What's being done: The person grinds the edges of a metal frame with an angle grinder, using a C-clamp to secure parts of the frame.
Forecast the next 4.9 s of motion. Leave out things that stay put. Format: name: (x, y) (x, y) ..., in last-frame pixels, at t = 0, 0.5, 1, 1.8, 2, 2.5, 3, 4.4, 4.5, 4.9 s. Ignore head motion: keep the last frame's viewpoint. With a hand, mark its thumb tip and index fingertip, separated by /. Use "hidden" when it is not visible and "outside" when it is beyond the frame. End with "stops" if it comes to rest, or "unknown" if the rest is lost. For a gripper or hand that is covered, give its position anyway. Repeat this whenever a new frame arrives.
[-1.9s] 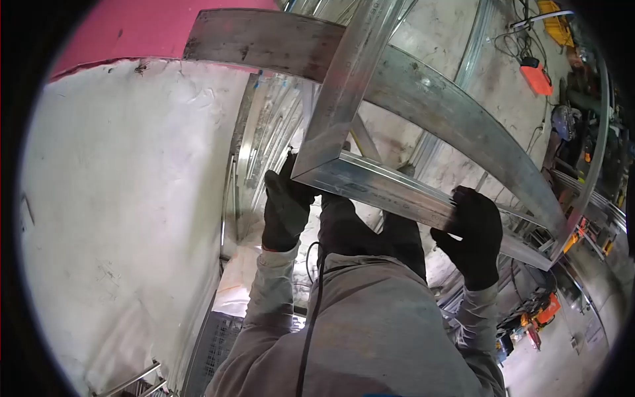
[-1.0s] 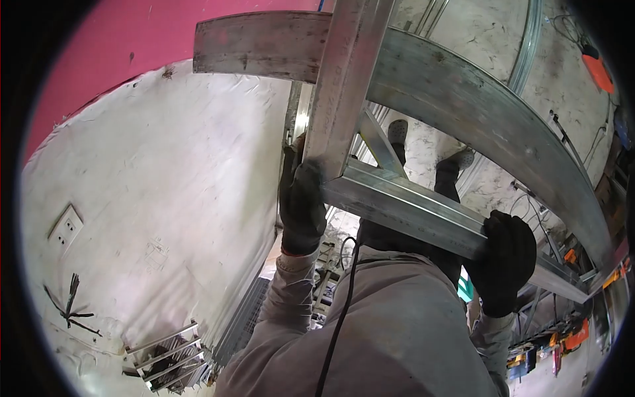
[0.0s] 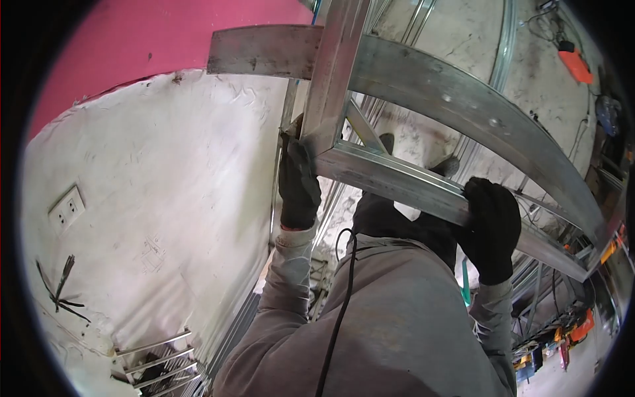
mitre-cut rectangular steel tube: (437, 195) (515, 258) (471, 253) (461, 305) (488, 314) (508, 318) (551, 359) (562, 339) (560, 344) (541, 304)
left hand: (310, 159)/(291, 134) (400, 203)/(420, 180) (409, 216)/(427, 210) (409, 301)/(435, 318) (452, 366)/(482, 380) (521, 330)/(532, 323) (551, 393)/outside (479, 278)/(494, 264) (460, 270)/(474, 262) (384, 264)/(408, 224)
right hand: (447, 221)/(472, 185) (509, 246)/(528, 233) (521, 252)/(538, 246) (506, 273)/(531, 274) (506, 278)/(530, 279) (507, 302)/(515, 316) (519, 296)/(533, 299) (527, 351)/(543, 341) (523, 374)/(544, 359) (554, 316)/(552, 298)

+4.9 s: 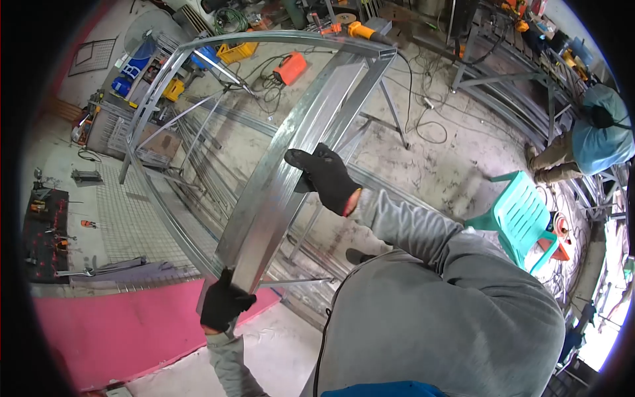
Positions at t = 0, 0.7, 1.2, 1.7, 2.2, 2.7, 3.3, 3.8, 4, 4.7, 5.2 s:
mitre-cut rectangular steel tube: (290, 174) (289, 162) (309, 155) (330, 132) (370, 93) (370, 93) (370, 93) (370, 93) (370, 93) (316, 126) (315, 126)
yellow angle grinder: (364, 32) (364, 32) (364, 34) (384, 55) (409, 86) (331, 98) (309, 76) (333, 87) (323, 94) (289, 118) (304, 137)
left hand: (251, 296)/(241, 279) (237, 246)/(228, 235) (229, 219)/(217, 201) unknown
right hand: (293, 151)/(297, 156) (317, 146)/(315, 160) (361, 19)/(370, 13) unknown

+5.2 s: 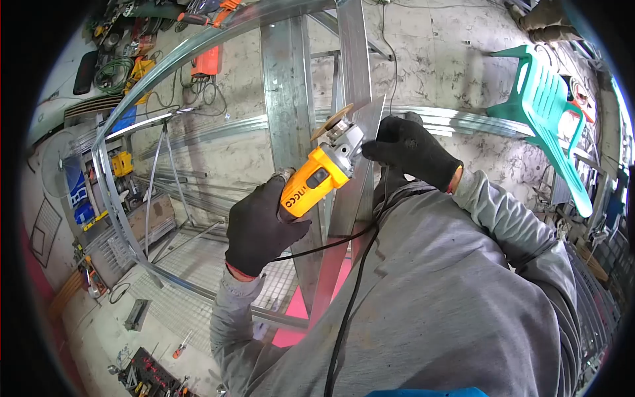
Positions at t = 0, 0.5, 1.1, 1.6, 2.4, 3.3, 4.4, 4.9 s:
left hand: (303, 218)/(286, 185) (301, 220)/(280, 176) (300, 224)/(279, 180) (300, 224)/(278, 181) (300, 221)/(281, 176) (299, 218)/(282, 172) (299, 217)/(284, 177) (298, 218)/(280, 170)
right hand: (367, 147)/(373, 148) (365, 144)/(363, 143) (364, 138)/(361, 142) (364, 137)/(362, 141) (363, 138)/(361, 141) (365, 138)/(363, 141) (364, 146)/(358, 144) (364, 147)/(358, 146)

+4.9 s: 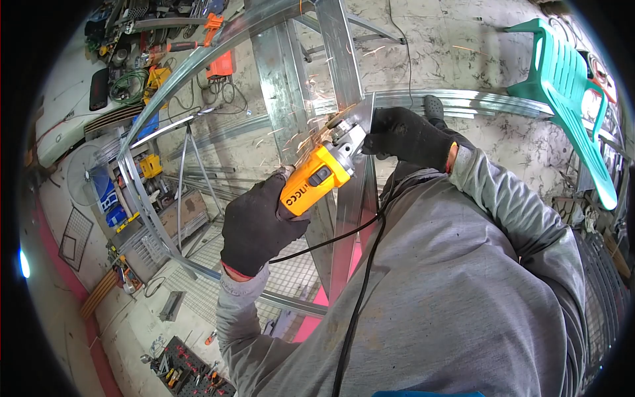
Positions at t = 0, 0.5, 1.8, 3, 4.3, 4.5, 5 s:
mitre-cut rectangular steel tube: (349, 205) (348, 205) (352, 202) (347, 206) (348, 199) (345, 199) (359, 134)
yellow angle grinder: (314, 180) (312, 180) (309, 181) (316, 177) (272, 195) (271, 192) (290, 128)
left hand: (302, 216)/(282, 174) (302, 216)/(282, 173) (302, 218)/(281, 178) (306, 218)/(285, 175) (277, 229)/(252, 206) (283, 227)/(259, 207) (325, 168)/(288, 144)
right hand: (364, 142)/(360, 142) (364, 145)/(361, 144) (369, 169)/(377, 160) (361, 172)/(365, 161) (360, 170)/(371, 164) (363, 175)/(376, 164) (271, 155)/(272, 132)

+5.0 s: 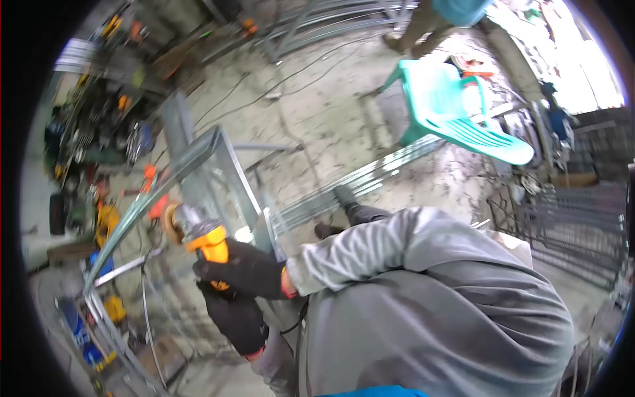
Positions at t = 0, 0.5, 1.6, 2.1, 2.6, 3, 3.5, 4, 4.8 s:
mitre-cut rectangular steel tube: (270, 243) (270, 243) (270, 243) (270, 243) (270, 243) (270, 243) (270, 243) (270, 243) (281, 282)
yellow angle grinder: (211, 253) (221, 240) (235, 218) (241, 247) (224, 258) (229, 257) (230, 256) (228, 259) (209, 279)
left hand: (242, 275)/(216, 265) (253, 270)/(221, 258) (286, 265)/(277, 256) (277, 271)/(277, 252) (253, 276)/(258, 258) (255, 273)/(264, 264) (258, 273)/(267, 264) (260, 284)/(265, 264) (235, 303)/(247, 281)
right hand: (203, 272)/(202, 259) (217, 258)/(216, 244) (227, 215)/(222, 212) (247, 271)/(226, 249) (301, 146)/(300, 160) (381, 170)/(380, 173) (370, 175)/(375, 175) (374, 165)/(372, 169) (270, 234)/(280, 229)

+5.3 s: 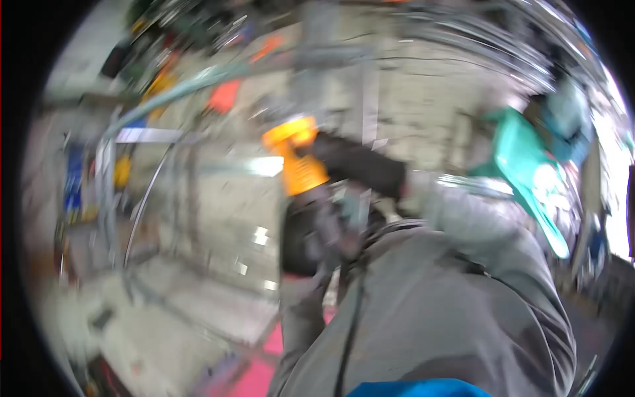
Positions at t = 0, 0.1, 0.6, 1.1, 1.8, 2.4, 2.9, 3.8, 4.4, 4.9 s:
yellow angle grinder: (300, 161) (294, 162) (289, 145) (293, 138) (300, 138) (305, 142) (312, 140) (321, 140) (326, 137) (325, 136)
left hand: (315, 216)/(323, 200) (308, 219)/(314, 202) (316, 211)/(317, 216) (316, 204)/(317, 186) (322, 202)/(323, 187) (335, 201)/(331, 186) (329, 202)/(331, 188) (342, 201)/(341, 181) (346, 198)/(345, 185) (339, 198)/(340, 184)
right hand: (312, 152)/(292, 146) (288, 153)/(281, 155) (281, 143)/(273, 134) (294, 131)/(279, 129) (305, 133)/(288, 129) (307, 136)/(292, 132) (320, 137)/(302, 130) (324, 138)/(308, 129) (330, 135)/(314, 133) (329, 139)/(314, 128)

